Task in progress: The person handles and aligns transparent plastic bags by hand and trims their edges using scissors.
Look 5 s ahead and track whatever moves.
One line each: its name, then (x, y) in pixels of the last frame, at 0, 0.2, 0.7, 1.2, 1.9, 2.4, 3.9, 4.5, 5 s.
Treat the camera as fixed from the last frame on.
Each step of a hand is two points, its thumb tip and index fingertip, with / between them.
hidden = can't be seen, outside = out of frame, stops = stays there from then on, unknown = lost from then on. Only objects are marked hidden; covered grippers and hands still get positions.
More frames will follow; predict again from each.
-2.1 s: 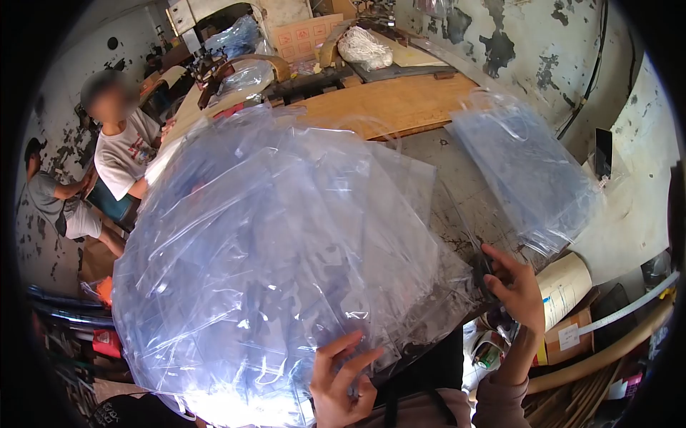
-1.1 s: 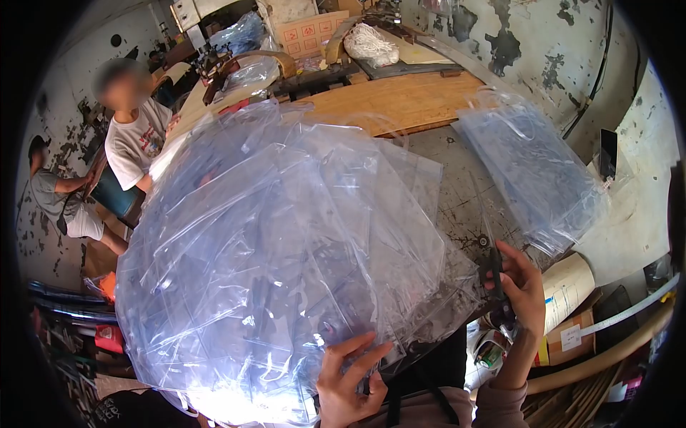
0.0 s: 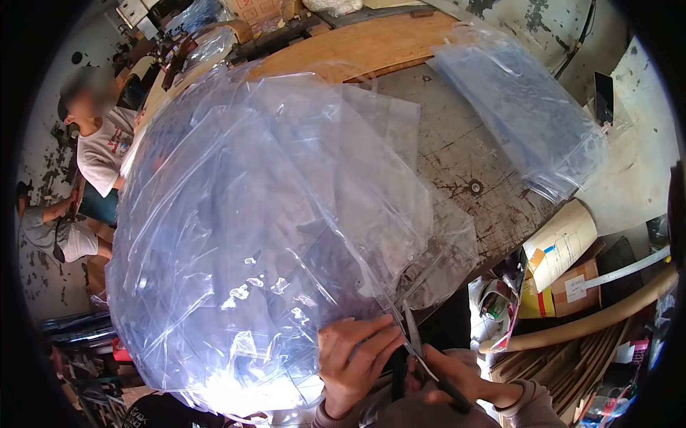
large black-handled scissors: (418, 356) (422, 355) (416, 351) (417, 348) (421, 346) (434, 345) (408, 341) (409, 353) (421, 355)
transparent plastic bag: (255, 241) (257, 241) (258, 243) (259, 243) (256, 243) (253, 247) (243, 258) (249, 252) (252, 253)
left hand: (400, 339)/(391, 330) (400, 342)/(394, 334) (399, 338)/(396, 335) (393, 342)/(397, 324) (393, 331)/(395, 332) (388, 332)/(391, 326) (346, 339)/(329, 339) (390, 333)/(370, 323) (385, 332)/(389, 326)
right hand: (416, 402)/(410, 370) (416, 402)/(410, 367) (410, 398)/(409, 361) (409, 398)/(409, 356) (416, 393)/(414, 353) (440, 396)/(428, 351) (428, 397)/(407, 358) (412, 400)/(396, 361) (425, 405)/(407, 366)

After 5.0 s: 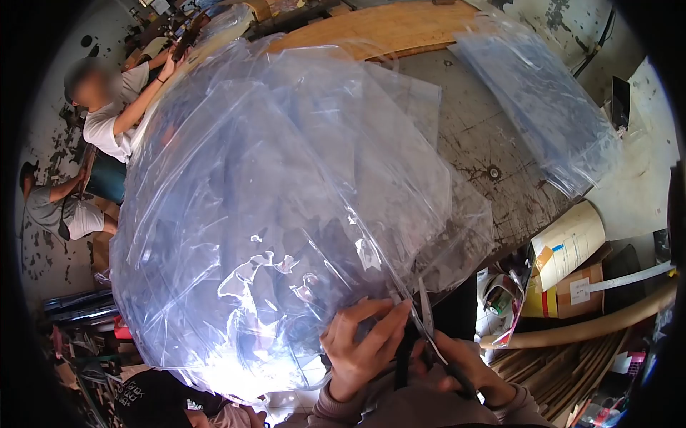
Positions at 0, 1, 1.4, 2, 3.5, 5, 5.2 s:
large black-handled scissors: (431, 341) (435, 318) (425, 324) (415, 333) (439, 321) stops
transparent plastic bag: (264, 225) (257, 224) (254, 227) (261, 225) (291, 218) (295, 215) (297, 214)
left hand: (396, 315)/(402, 308) (391, 315)/(400, 291) (364, 305)/(357, 297) (382, 308)/(383, 308) (406, 311)/(421, 289) (412, 312)/(422, 301) (411, 309)/(418, 302)
right hand: (432, 394)/(416, 352) (432, 376)/(422, 332) (425, 381)/(418, 338) (409, 383)/(405, 339) (435, 383)/(427, 335) (448, 375)/(436, 333) (441, 380)/(437, 334)

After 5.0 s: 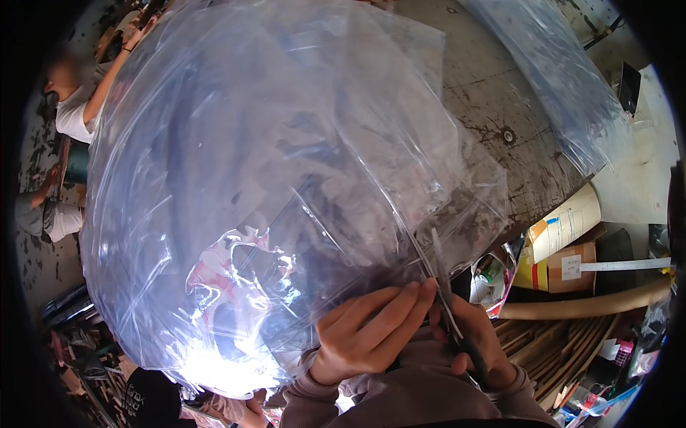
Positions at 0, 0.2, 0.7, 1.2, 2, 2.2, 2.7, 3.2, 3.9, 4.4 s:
large black-handled scissors: (447, 311) (445, 311) (441, 308) (441, 307) (443, 305) (444, 308) (514, 153) stops
transparent plastic bag: (263, 184) (265, 183) (263, 181) (258, 181) (254, 183) (249, 181) (239, 183) (242, 181) (247, 176) (268, 198)
left hand: (409, 300)/(422, 290) (408, 297)/(418, 291) (404, 305)/(417, 287) (407, 292)/(413, 297) (407, 308)/(421, 289) (398, 283)/(392, 258) (379, 312)/(377, 279) (389, 311)/(400, 285) (391, 310)/(403, 284) (401, 352)/(411, 355)
right hand: (451, 377)/(434, 320) (442, 380)/(435, 320) (427, 376)/(432, 320) (426, 372)/(429, 316) (427, 365)/(433, 314) (432, 362)/(438, 311) (521, 198)/(540, 168) (428, 318)/(412, 310) (422, 306)/(416, 300) (476, 130)/(491, 119)

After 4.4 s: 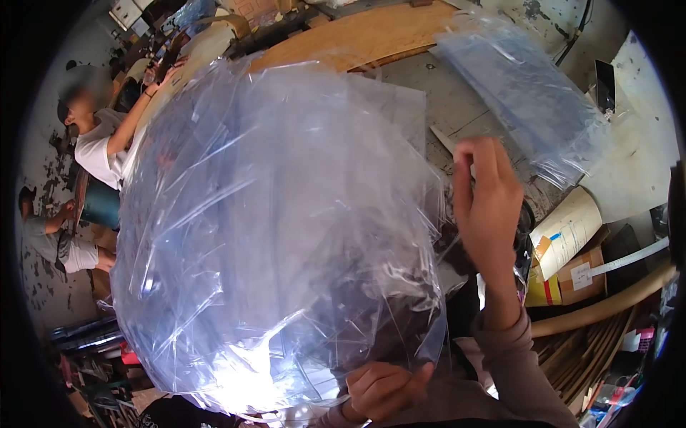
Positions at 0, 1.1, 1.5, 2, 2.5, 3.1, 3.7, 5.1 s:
large black-handled scissors: (491, 187) (491, 187) (491, 187) (491, 187) (491, 187) (491, 187) (489, 189) (464, 317)
transparent plastic bag: (295, 246) (276, 256) (268, 267) (274, 248) (276, 249) (278, 250) (276, 249) (274, 255)
left hand: (412, 364)/(419, 364) (338, 418)/(346, 402) (373, 305)/(394, 283) (403, 274)/(404, 269) (396, 274)/(398, 272) (402, 270)/(402, 270) (399, 268)/(400, 270) (401, 265)/(418, 256)
right hand: (449, 179)/(457, 169) (415, 291)/(413, 280) (409, 285)/(414, 281) (409, 283)/(418, 279) (410, 286)/(418, 282) (410, 285)/(419, 282) (506, 223)/(511, 206) (468, 364)/(460, 339)

